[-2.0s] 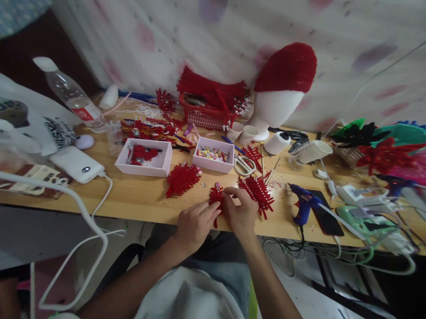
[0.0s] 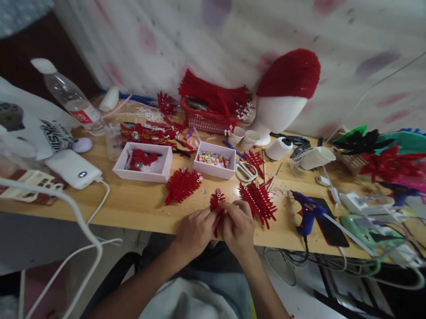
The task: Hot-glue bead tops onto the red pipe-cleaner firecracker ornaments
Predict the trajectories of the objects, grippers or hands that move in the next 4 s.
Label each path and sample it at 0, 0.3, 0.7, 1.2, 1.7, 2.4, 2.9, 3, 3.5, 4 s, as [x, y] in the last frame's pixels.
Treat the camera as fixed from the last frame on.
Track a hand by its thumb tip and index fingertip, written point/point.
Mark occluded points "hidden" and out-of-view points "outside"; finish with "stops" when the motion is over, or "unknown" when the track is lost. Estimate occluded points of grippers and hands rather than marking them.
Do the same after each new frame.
left hand: [216, 218]/[219, 215] [216, 218]/[219, 213] [200, 201]/[205, 208] [224, 246]/[218, 247] [230, 246]/[225, 264] [221, 241]/[214, 258] [222, 246]/[213, 257] [223, 242]/[217, 250] [213, 211]/[213, 209] [212, 214]/[215, 214]
right hand: [229, 215]/[218, 204] [230, 214]/[220, 204] [239, 224]/[235, 223] [238, 262]/[234, 259] [225, 259]/[220, 253] [223, 255]/[214, 250] [225, 250]/[218, 249] [226, 252]/[221, 249] [312, 228]/[326, 227] unknown

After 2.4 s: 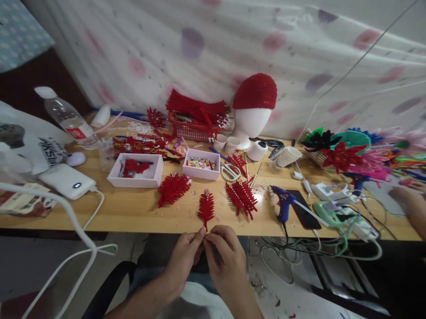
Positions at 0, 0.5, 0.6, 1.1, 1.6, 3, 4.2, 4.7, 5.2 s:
blue hot glue gun: [284, 200] [284, 200] [284, 200] [284, 200] hidden [225, 213] stops
left hand: [208, 227]/[204, 246] [209, 230]/[203, 243] [210, 227]/[206, 238] [202, 207]/[202, 205] [202, 209]/[204, 210] [206, 215]/[205, 219] stops
right hand: [211, 239]/[203, 236] [212, 235]/[205, 233] [213, 236]/[208, 234] [287, 213]/[299, 212] unknown

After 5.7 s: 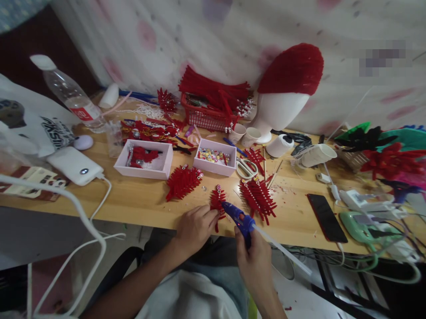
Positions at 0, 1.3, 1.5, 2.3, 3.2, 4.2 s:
blue hot glue gun: [241, 220] [322, 212] [313, 211] stops
left hand: [217, 216]/[217, 218] [216, 214]/[217, 215] [215, 213]/[217, 213] [232, 230]/[228, 239] [217, 218]/[219, 214] [217, 217]/[219, 215]
right hand: [238, 228]/[236, 229] [311, 214]/[313, 213] [303, 213]/[306, 213] [263, 252]/[264, 247] [231, 207]/[227, 207] [228, 205]/[222, 200]

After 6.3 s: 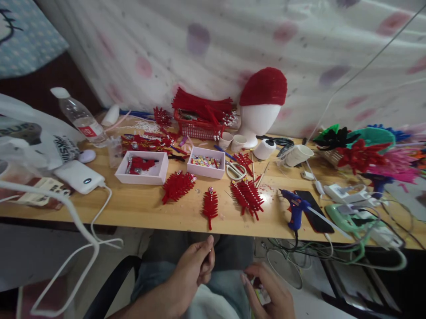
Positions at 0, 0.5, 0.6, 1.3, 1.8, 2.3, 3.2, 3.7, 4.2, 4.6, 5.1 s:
blue hot glue gun: [296, 205] [296, 205] [296, 205] [308, 206] [240, 216] [233, 217] [231, 215] [231, 215] [232, 215] [230, 215] [238, 214]
left hand: [216, 239]/[210, 258] [216, 236]/[209, 258] [210, 231]/[201, 255] [198, 215]/[191, 226] [204, 209]/[206, 212] [206, 210]/[208, 211] [208, 214]/[209, 214] stops
right hand: [242, 280]/[242, 277] [250, 250]/[250, 241] [288, 244]/[293, 238] [300, 208]/[300, 209] [239, 226]/[236, 229] [231, 225]/[230, 226] [230, 223]/[230, 225] [230, 223]/[231, 227] [230, 223]/[230, 225] [230, 224]/[230, 225] [236, 223]/[233, 225]

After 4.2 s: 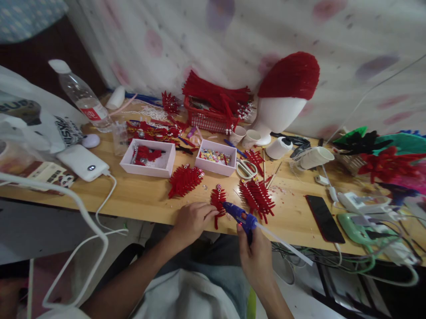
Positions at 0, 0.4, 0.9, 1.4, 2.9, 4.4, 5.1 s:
blue hot glue gun: [242, 218] [241, 218] [249, 218] [328, 218] [307, 209] stops
left hand: [216, 213]/[217, 214] [216, 213]/[216, 214] [216, 214]/[217, 213] [215, 212]/[216, 213] [223, 221]/[221, 234] [216, 217]/[217, 218] [217, 217]/[217, 217]
right hand: [240, 226]/[239, 226] [239, 226]/[238, 226] [246, 227]/[241, 227] [314, 217]/[315, 218] [226, 231]/[218, 228] [226, 214]/[219, 206] [231, 212]/[224, 203]

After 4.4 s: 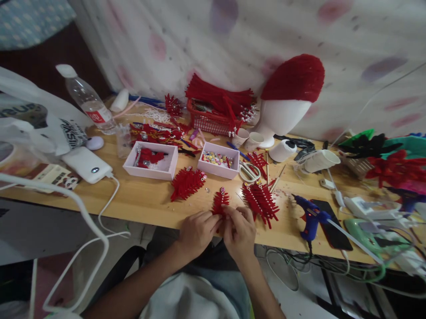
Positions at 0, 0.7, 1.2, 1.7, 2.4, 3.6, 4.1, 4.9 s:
blue hot glue gun: [312, 214] [312, 214] [312, 214] [312, 214] [313, 216] [249, 225] [247, 224] [244, 223]
left hand: [219, 222]/[220, 222] [219, 221]/[219, 222] [218, 221]/[219, 222] [203, 207]/[205, 211] [203, 214]/[203, 226] [220, 221]/[223, 220] [222, 220]/[223, 220] [220, 222]/[222, 224]
right hand: [228, 218]/[222, 210] [234, 217]/[227, 207] [229, 219]/[221, 208] [257, 239]/[258, 233] [307, 221]/[315, 223] [245, 233]/[246, 231] [244, 230]/[245, 232] [242, 229]/[242, 231]

